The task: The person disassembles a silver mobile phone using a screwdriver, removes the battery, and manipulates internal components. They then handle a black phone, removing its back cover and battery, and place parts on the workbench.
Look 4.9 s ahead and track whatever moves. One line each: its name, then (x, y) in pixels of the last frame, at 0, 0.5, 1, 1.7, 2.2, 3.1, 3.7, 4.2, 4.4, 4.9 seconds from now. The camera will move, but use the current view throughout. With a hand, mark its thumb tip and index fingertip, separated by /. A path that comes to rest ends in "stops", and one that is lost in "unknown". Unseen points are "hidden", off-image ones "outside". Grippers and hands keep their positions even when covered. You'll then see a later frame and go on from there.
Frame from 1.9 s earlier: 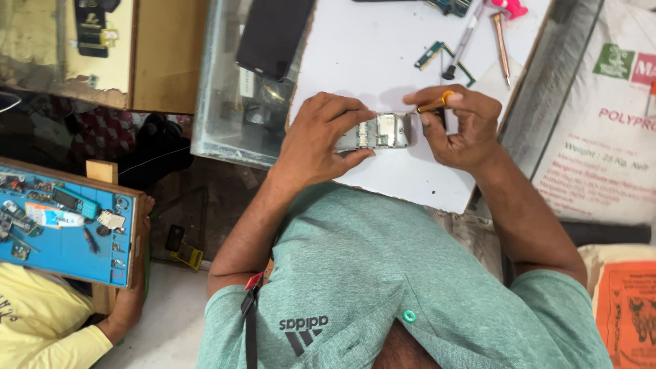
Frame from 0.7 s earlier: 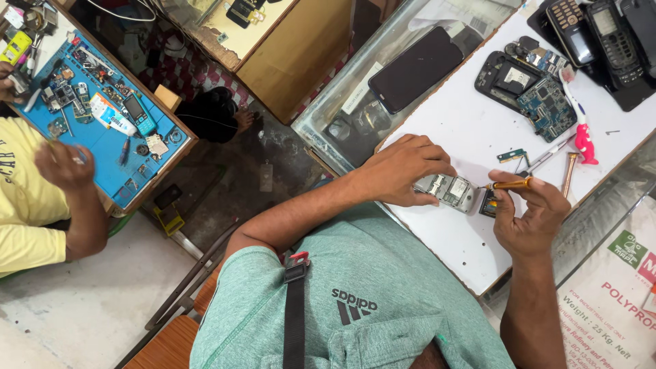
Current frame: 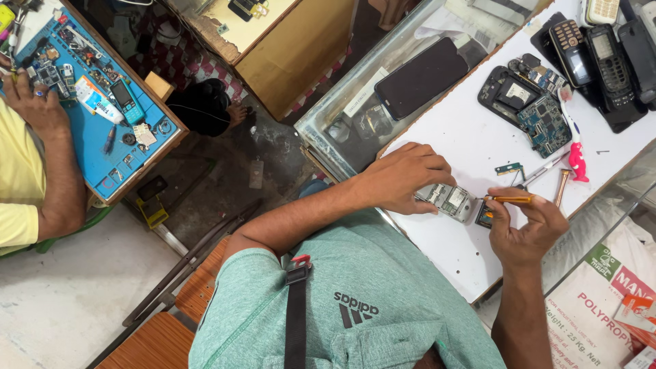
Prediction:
orange precision screwdriver: (509, 199) (521, 194) (550, 194) (541, 154) (546, 179) (520, 188) (496, 185) (481, 185) (483, 176) (477, 176)
left hand: (432, 214)/(452, 184) (433, 217)/(455, 186) (439, 216)/(455, 185) (438, 215)/(457, 183) (464, 200)/(469, 176) (465, 191)/(463, 186) (426, 212)/(451, 160) stops
right hand: (489, 200)/(533, 201) (496, 197)/(541, 194) (514, 193)/(558, 197) (534, 152)/(592, 152) (515, 182)/(590, 177) (491, 192)/(556, 189) (475, 191)/(521, 186) (461, 191)/(501, 180) (464, 184)/(505, 174) (462, 183)/(498, 173)

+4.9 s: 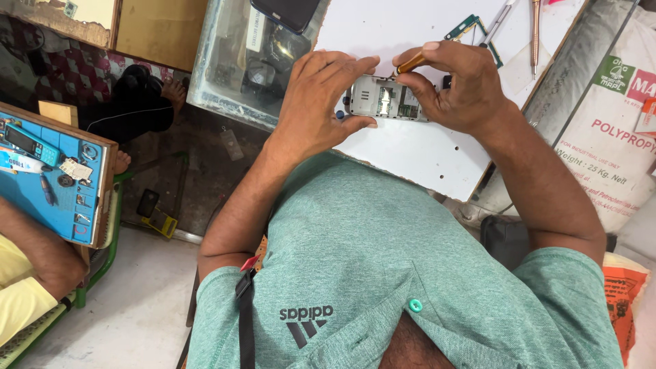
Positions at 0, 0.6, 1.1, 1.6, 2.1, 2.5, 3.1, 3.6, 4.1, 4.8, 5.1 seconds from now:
orange precision screwdriver: (410, 65) (422, 51) (420, 56) (411, 65) (407, 62) (419, 54) (416, 57) (433, 51) (431, 49) (416, 65) (404, 77)
left hand: (375, 128)/(376, 60) (374, 128)/(376, 59) (373, 128)/(374, 59) (373, 125)/(372, 58) (373, 127)/(376, 64) (372, 129)/(373, 66) (377, 129)/(376, 69) (375, 130)/(372, 70) (379, 130)/(371, 72) (378, 130)/(376, 74) (377, 132)/(375, 78)
right hand: (399, 80)/(428, 53) (399, 70)/(446, 30) (400, 72)/(443, 37) (393, 81)/(429, 55) (391, 83)/(427, 43) (397, 79)/(429, 45) (396, 84)/(433, 48) (412, 71)/(461, 32) (412, 66)/(460, 33) (399, 85)/(436, 53) (396, 91)/(424, 69)

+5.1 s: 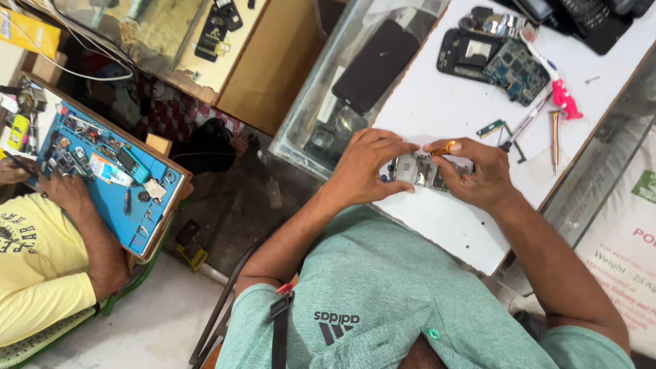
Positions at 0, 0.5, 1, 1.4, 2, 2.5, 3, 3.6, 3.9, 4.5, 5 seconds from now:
left hand: (413, 191)/(416, 149) (409, 195)/(414, 151) (408, 195)/(413, 150) (406, 197)/(412, 156) (410, 195)/(418, 157) (422, 198)/(425, 159) (422, 196)/(421, 157) (419, 194)/(419, 154) (419, 193)/(418, 151) (417, 199)/(416, 158) (419, 202)/(416, 160)
right hand: (432, 161)/(456, 146) (428, 165)/(456, 146) (428, 160)/(450, 140) (422, 170)/(449, 142) (424, 170)/(452, 145) (431, 165)/(452, 148) (430, 162)/(457, 145) (434, 157)/(464, 141) (430, 158)/(461, 140) (427, 169)/(455, 153) (426, 171)/(452, 152)

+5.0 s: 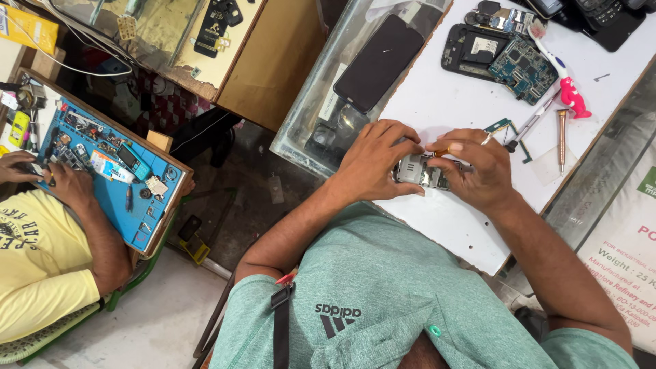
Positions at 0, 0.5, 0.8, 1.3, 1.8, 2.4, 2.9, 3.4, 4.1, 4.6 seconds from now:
orange precision screwdriver: (439, 153) (455, 130) (462, 119) (450, 126) (444, 142) (441, 146) (436, 150) (435, 148) (435, 145) (441, 142)
right hand: (427, 165)/(453, 145) (433, 147)/(473, 115) (438, 135)/(482, 103) (431, 140)/(468, 110) (426, 153)/(458, 134) (428, 159)/(454, 142) (421, 168)/(446, 147) (424, 159)/(447, 140) (426, 160)/(445, 133) (432, 151)/(453, 130)

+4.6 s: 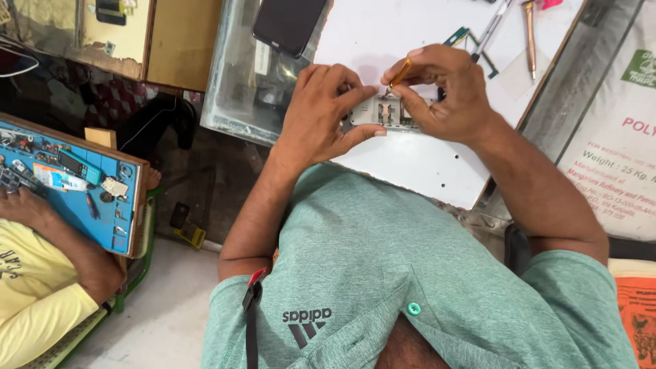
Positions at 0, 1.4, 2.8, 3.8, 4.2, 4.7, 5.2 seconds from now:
orange precision screwdriver: (401, 74) (436, 60) (430, 83) (371, 122) (357, 133) hidden hidden
left hand: (384, 139)/(371, 91) (392, 111)/(385, 94) (368, 143)/(352, 74) (365, 140)/(360, 80) (363, 142)/(362, 83) (367, 140)/(351, 97) (367, 149)/(354, 99)
right hand: (393, 86)/(411, 56) (422, 77)/(469, 31) (414, 101)/(466, 71) (362, 135)/(377, 113) (344, 140)/(349, 134) (337, 149)/(336, 128) (341, 147)/(345, 132)

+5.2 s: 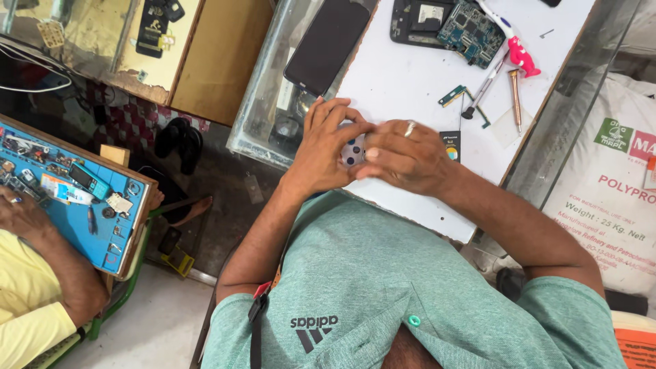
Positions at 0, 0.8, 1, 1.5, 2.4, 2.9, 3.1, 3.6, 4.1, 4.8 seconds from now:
orange precision screwdriver: hidden hidden hidden (434, 113) (459, 70) (479, 69) (479, 79) (465, 87) (449, 101) (437, 118)
left hand: (380, 175)/(372, 131) (382, 170)/(374, 130) (382, 172)/(373, 129) (376, 173)/(374, 130) (372, 174)/(374, 137) (382, 184)/(373, 134) (389, 156)/(387, 125) (408, 135)/(405, 121) (402, 132)/(400, 125) (403, 131)/(397, 125)
right hand: (359, 170)/(369, 154) (358, 174)/(369, 153) (363, 172)/(368, 152) (412, 133)/(465, 99) (450, 76)/(472, 64) (489, 73)/(584, 36) (461, 95)/(532, 52) (443, 102)/(506, 57) (431, 116)/(481, 79) (419, 130)/(466, 109)

